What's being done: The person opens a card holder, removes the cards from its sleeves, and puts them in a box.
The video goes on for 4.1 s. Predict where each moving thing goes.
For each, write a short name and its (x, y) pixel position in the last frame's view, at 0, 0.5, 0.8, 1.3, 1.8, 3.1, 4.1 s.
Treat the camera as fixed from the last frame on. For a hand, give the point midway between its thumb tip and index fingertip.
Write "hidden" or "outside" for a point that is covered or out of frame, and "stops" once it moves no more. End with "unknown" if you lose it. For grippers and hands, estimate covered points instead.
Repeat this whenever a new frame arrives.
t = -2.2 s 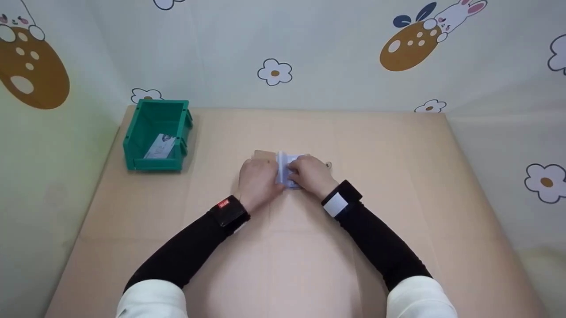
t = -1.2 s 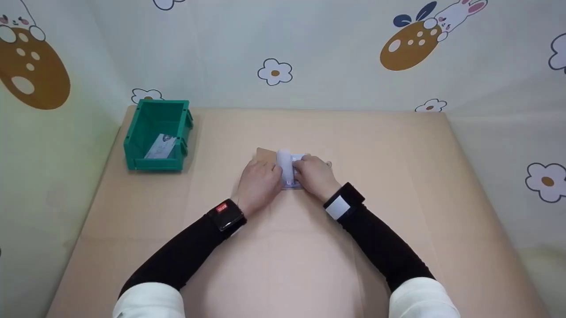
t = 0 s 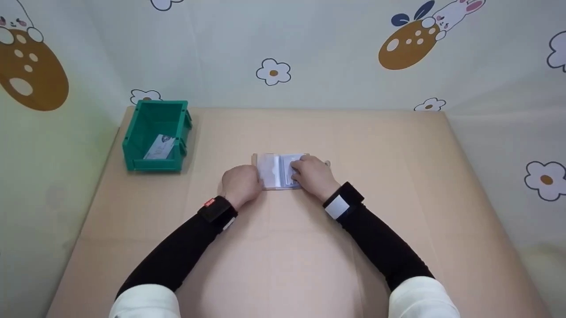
left hand: (251, 186) (250, 185) (251, 184) (250, 184) (249, 184) (273, 178) (279, 180)
right hand: (289, 175) (290, 175) (297, 167) (301, 171) stops

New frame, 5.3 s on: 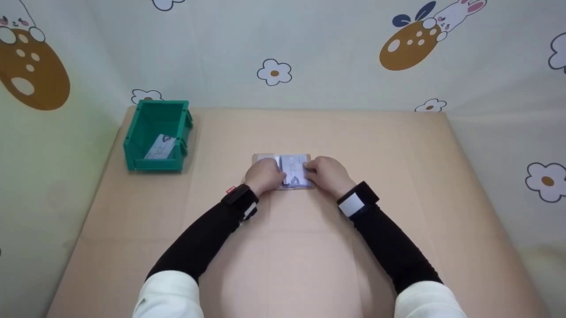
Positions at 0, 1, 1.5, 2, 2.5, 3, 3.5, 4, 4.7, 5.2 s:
silver VIP card: (293, 170) (276, 167) (247, 143) (204, 124) (162, 121) (160, 130) (163, 147) stops
left hand: (277, 180) (257, 174) (226, 154) (181, 138) (147, 137) (142, 147) (142, 146) (143, 147) (175, 138) (214, 148)

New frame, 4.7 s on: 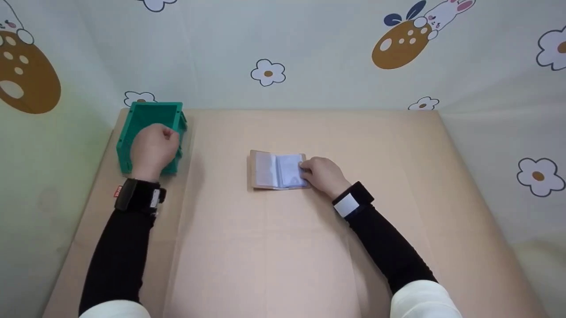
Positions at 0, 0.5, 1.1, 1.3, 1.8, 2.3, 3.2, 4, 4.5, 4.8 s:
left hand: (169, 140) (208, 149) (242, 170) (248, 172) (250, 179) (250, 180) (251, 180) (251, 181) (250, 180) (267, 177)
right hand: (297, 173) (297, 173) (297, 173) (297, 173) (298, 173) (297, 170) (293, 172) (279, 176) stops

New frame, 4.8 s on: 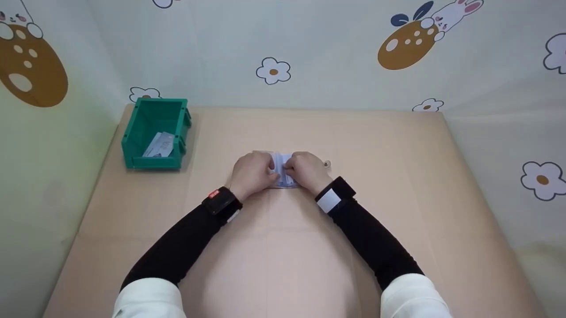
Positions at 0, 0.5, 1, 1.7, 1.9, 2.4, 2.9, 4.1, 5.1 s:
left hand: (270, 175) (277, 182) (276, 183) (258, 180) (252, 182) stops
right hand: (282, 173) (281, 175) (281, 173) (287, 172) (287, 173) (287, 172) (287, 172) (301, 167) (301, 170)

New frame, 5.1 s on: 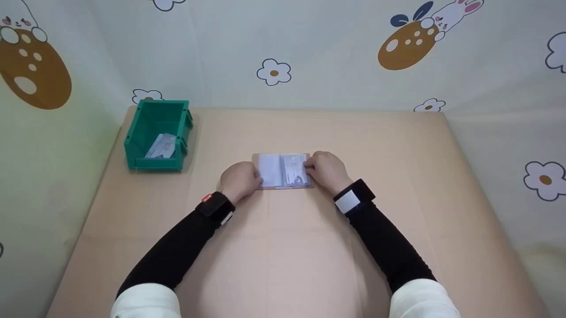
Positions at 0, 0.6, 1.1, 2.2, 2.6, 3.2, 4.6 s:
silver VIP card: (295, 170) (295, 170) (295, 169) (295, 169) (294, 169) (282, 168) (240, 136)
left hand: (252, 185) (267, 168) (277, 174) (277, 175) (276, 175) (264, 171) (221, 144)

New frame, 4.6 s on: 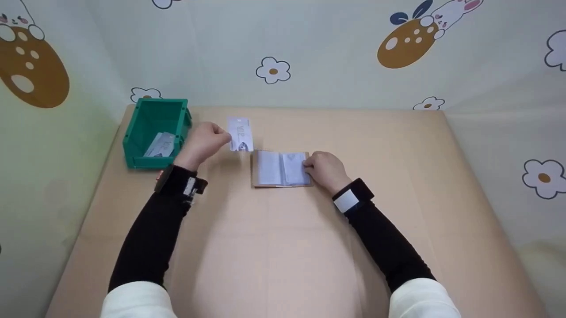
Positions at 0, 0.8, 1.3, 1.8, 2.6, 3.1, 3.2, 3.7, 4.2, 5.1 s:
silver VIP card: (240, 134) (148, 116) (163, 145) stops
left hand: (220, 142) (133, 131) (131, 134) (142, 134) (239, 155) (253, 169) stops
right hand: (301, 169) (301, 170) (301, 169) (301, 170) (301, 169) (301, 170) (301, 170) (301, 169) (300, 171) (285, 174)

